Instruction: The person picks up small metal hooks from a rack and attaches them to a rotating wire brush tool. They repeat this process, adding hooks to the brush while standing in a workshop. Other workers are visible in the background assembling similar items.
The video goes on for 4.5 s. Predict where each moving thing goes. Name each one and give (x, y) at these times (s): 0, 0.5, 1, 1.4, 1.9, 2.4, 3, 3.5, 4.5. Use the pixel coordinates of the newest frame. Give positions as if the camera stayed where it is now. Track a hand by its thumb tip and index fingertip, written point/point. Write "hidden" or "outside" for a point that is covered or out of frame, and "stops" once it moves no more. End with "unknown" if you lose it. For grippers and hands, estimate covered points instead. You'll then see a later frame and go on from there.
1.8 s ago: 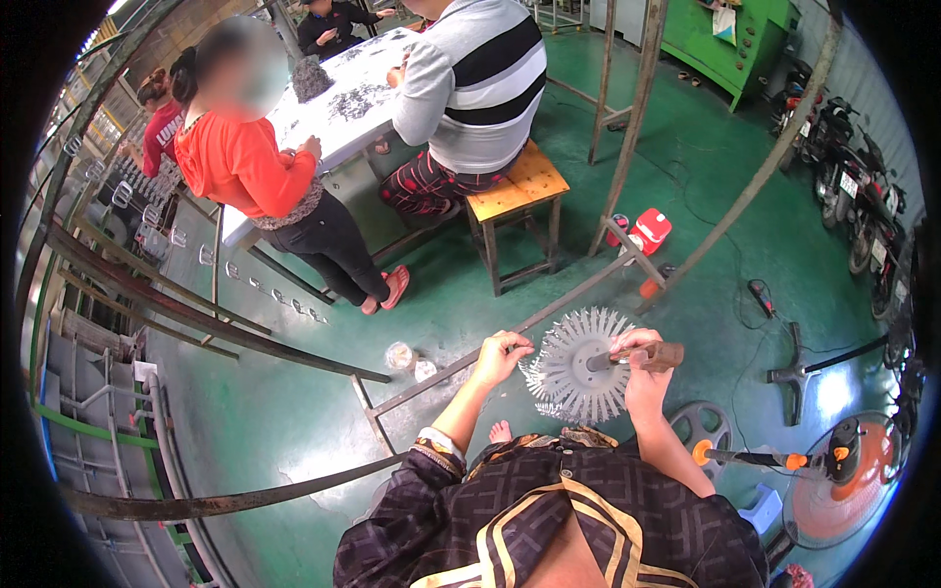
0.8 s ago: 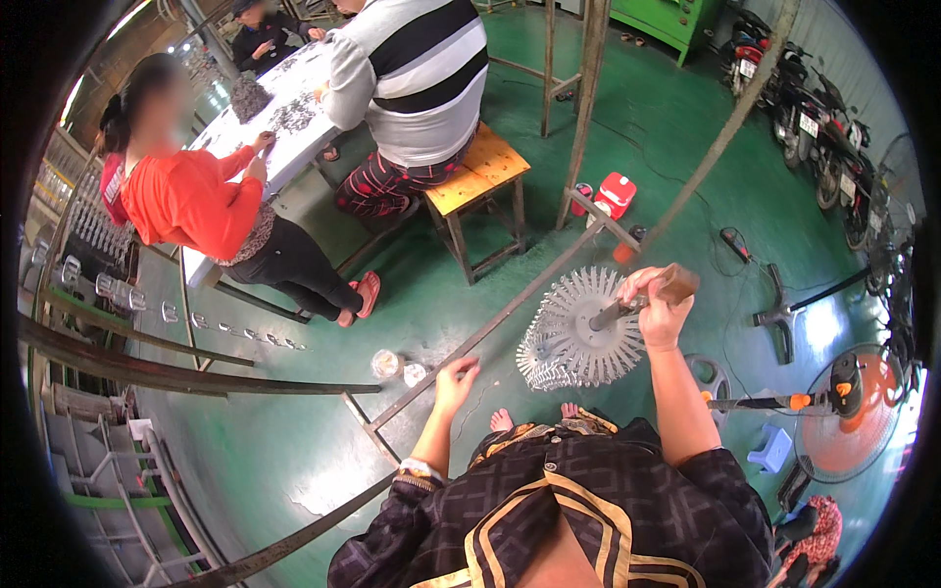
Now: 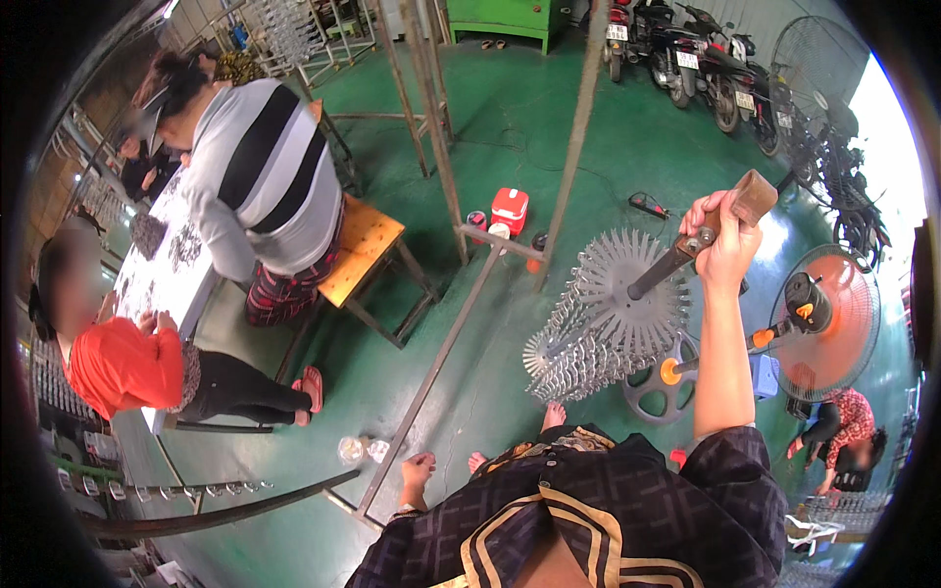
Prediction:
round spoked metal carrier with handle: (623, 301) (704, 202) (700, 106) (665, 66) (618, 44) (566, 10) outside outside (316, 14)
left hand: (431, 458)/(432, 456) (481, 415)/(481, 415) (494, 322)/(492, 324) (534, 269)/(529, 273) (551, 197)/(550, 203) (498, 107)/(496, 112) (501, 111)/(499, 113) (430, 72)/(430, 75) (316, 69)/(314, 73)
right hand: (725, 195)/(712, 205) (757, 129)/(749, 138) (736, 62)/(731, 70) (691, 30)/(689, 34) (640, 3)/(638, 8) outside outside outside outside

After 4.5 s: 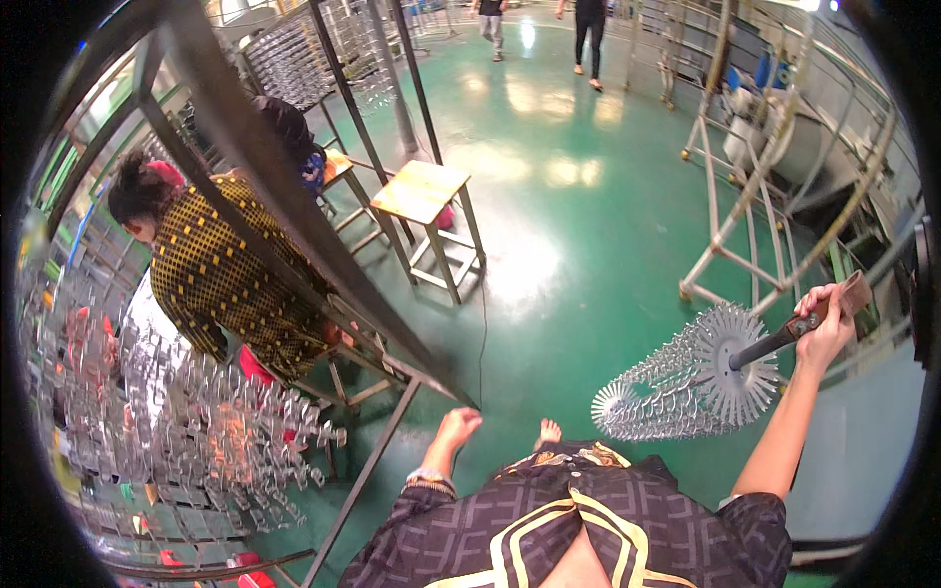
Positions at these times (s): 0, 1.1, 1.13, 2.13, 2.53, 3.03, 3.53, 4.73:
round spoked metal carrier with handle: (720, 367) (551, 65) (549, 63) (478, 34) (456, 31) (424, 31) (403, 44) (388, 70)
left hand: (480, 424)/(476, 417) (500, 225)/(496, 228) (504, 227)/(501, 231) (475, 150)/(472, 155) (473, 130)/(471, 135) (453, 121)/(450, 126) (442, 105)/(439, 110) outside
right hand: (839, 286)/(825, 296) (566, 22)/(565, 28) (561, 20)/(561, 26) (478, 14)/(478, 16) (447, 13)/(448, 15) (417, 12)/(417, 16) (388, 32)/(389, 35) (373, 69)/(373, 69)

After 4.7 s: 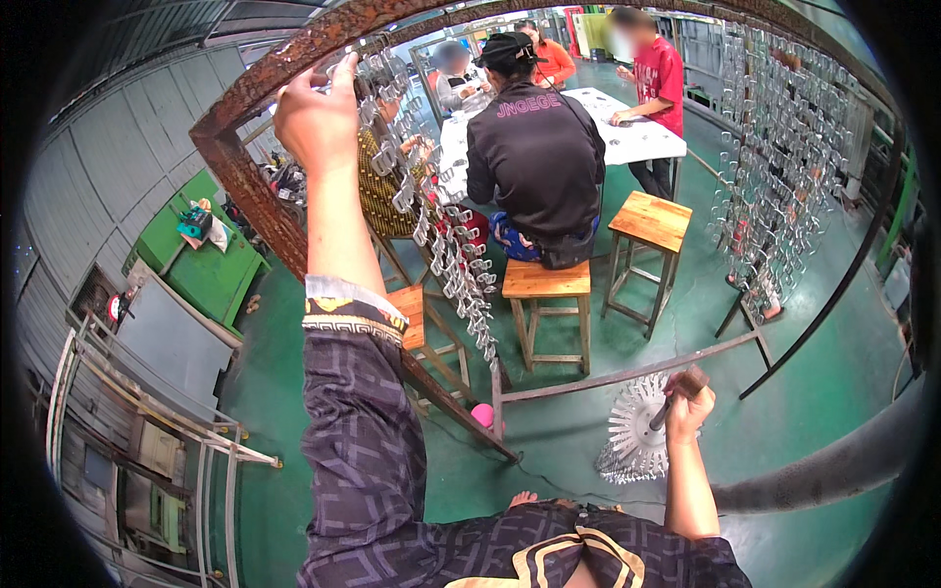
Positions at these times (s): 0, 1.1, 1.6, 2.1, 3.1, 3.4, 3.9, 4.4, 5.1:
string of metal hooks: (426, 228) (528, 345) (604, 420) (605, 434) hidden hidden hidden hidden hidden
string of metal hooks: hidden hidden hidden hidden (437, 205) (435, 204) (431, 208) (446, 224) (574, 383)
left hand: (349, 62)/(318, 69) (517, 288)/(515, 279) (600, 400)/(601, 393) (606, 406)/(610, 398) (368, 49)/(346, 49) (351, 46)/(340, 49) (354, 47)/(341, 50) (373, 47)/(359, 46) (571, 347)/(574, 342)
right hand: (678, 382)/(675, 379) (679, 384)/(675, 383) (670, 393)/(671, 392) (662, 398)/(662, 395) (663, 392)/(666, 390) (670, 389)/(672, 387) (679, 388)/(673, 386) (676, 386)/(672, 384) (681, 391)/(679, 387)

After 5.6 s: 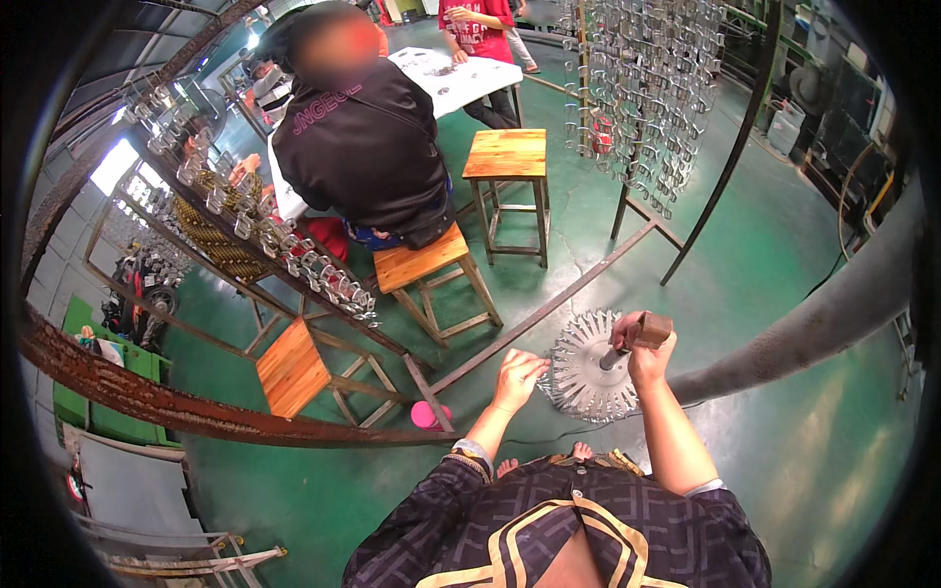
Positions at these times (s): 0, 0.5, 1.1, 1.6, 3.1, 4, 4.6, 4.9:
round spoked metal carrier with handle: (600, 366) (595, 365) (594, 365) (594, 364) (599, 375) (615, 370) stops
left hand: (545, 369)/(545, 362) (548, 369)/(549, 363) (544, 367)/(544, 356) (548, 373)/(549, 365) (138, 94)/(120, 102) (141, 94)/(136, 103) stops

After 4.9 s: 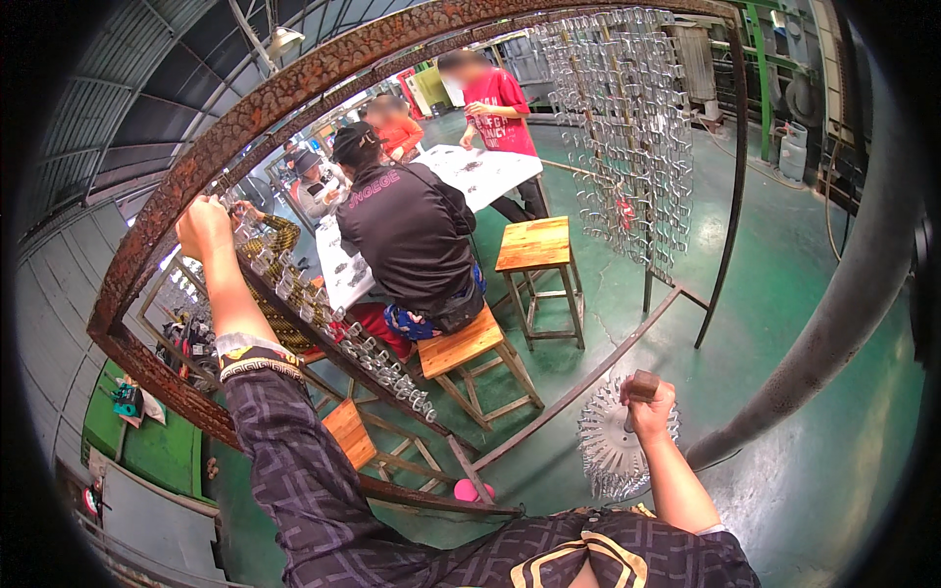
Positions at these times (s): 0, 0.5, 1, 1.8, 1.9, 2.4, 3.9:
round spoked metal carrier with handle: (625, 429) (619, 435) (617, 432) (608, 428) (607, 428) (596, 426) (594, 423)
string of metal hooks: (324, 312) (323, 320) (366, 357) (531, 421) (541, 425) (575, 456) (577, 455)
left hand: (217, 195)/(208, 199) (218, 185)/(212, 189) (259, 219)/(258, 221) (517, 397)/(515, 395) (533, 406)/(532, 403) (570, 425)/(568, 422) (579, 428)/(579, 423)

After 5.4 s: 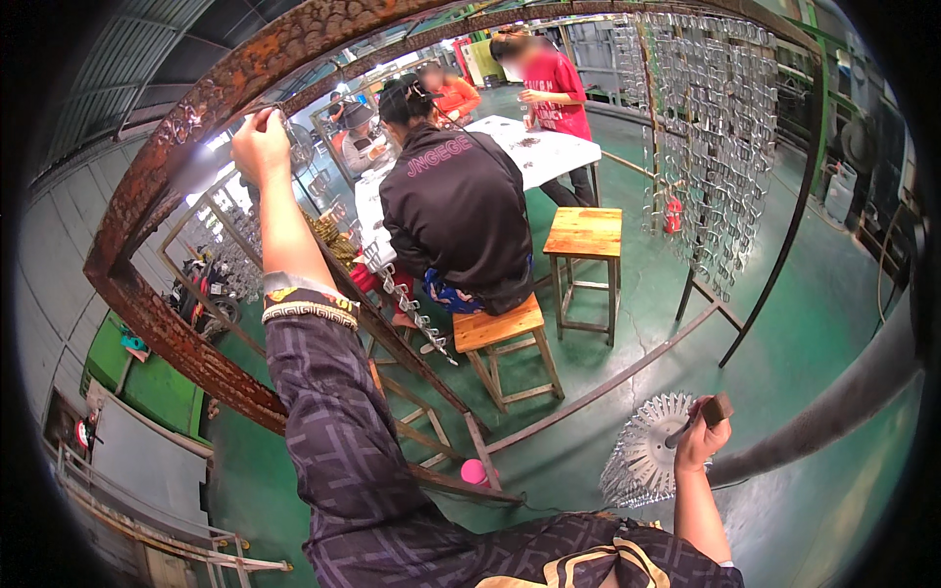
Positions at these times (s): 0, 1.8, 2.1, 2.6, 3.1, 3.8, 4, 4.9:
round spoked metal carrier with handle: (662, 445) (665, 445) (666, 440) (665, 440) (658, 434) (626, 451) (621, 461) outside
string of metal hooks: (368, 257) (614, 465) (612, 464) (612, 468) hidden hidden hidden hidden
left hand: (274, 113)/(269, 112) (612, 449)/(614, 443) (609, 446)/(612, 440) (608, 447)/(609, 443) (581, 456)/(581, 447) outside outside outside
right hand: (703, 404)/(699, 404) (703, 408)/(699, 410) (699, 402)/(699, 402) (697, 400)/(695, 399) (699, 380)/(694, 385) (693, 341)/(683, 352) (708, 332)/(693, 347) outside

